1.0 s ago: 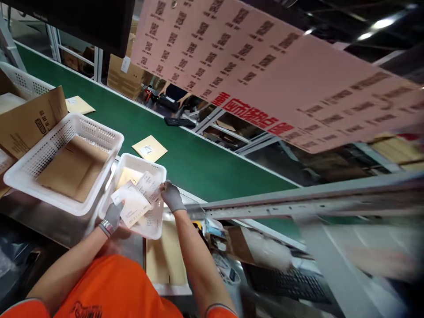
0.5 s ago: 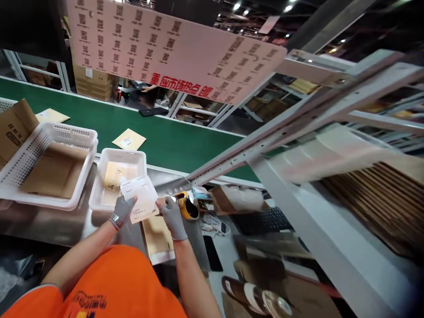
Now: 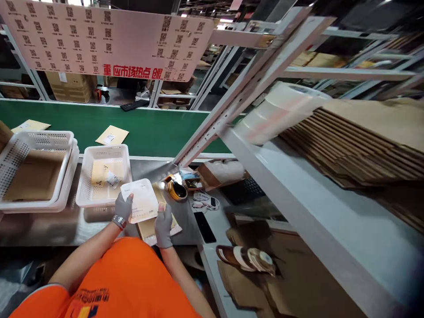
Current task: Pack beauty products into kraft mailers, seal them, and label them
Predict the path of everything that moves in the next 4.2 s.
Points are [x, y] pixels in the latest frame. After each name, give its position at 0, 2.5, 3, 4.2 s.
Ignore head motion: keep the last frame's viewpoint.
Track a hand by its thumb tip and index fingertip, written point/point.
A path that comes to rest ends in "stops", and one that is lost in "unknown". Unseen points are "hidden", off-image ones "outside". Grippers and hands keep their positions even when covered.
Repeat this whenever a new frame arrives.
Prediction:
white flat product packets: [140, 201] [182, 209] stops
small kraft mailer: hidden [138, 198] [155, 222] [136, 223]
left hand: [133, 194]/[131, 190] [124, 196]/[129, 192] [149, 212]/[150, 217] [121, 226]/[123, 228]
right hand: [161, 204]/[157, 207] [154, 198]/[152, 196] [164, 213]/[165, 216] unknown

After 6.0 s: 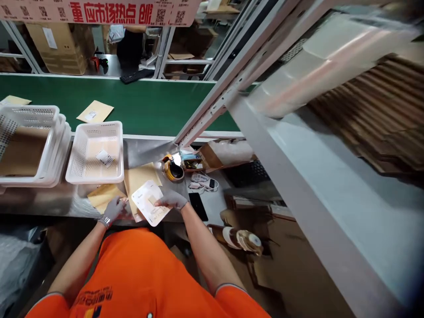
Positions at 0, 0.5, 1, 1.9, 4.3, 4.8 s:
white flat product packets: [150, 202] [147, 210] [113, 197] hidden hidden hidden
small kraft mailer: [106, 197] [105, 196] [105, 196] [108, 196] [98, 216] [111, 215]
left hand: [127, 200]/[126, 201] [134, 204]/[133, 205] [125, 198]/[126, 200] [120, 214]/[117, 211] [98, 217]/[99, 215] [99, 202]/[97, 207]
right hand: [154, 206]/[152, 198] [139, 221]/[140, 188] [136, 215]/[141, 192] unknown

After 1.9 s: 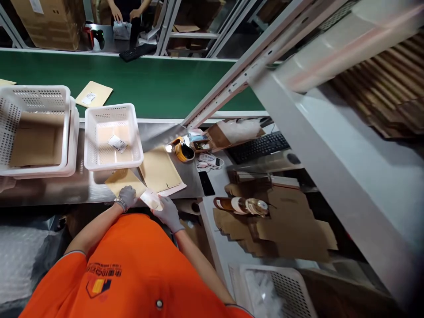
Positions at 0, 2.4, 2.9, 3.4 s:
small kraft mailer: [125, 183] [125, 202] [140, 199] [156, 207]
left hand: [138, 198]/[134, 196] [123, 203]/[123, 201] [124, 188]/[122, 193] [154, 203]/[154, 206]

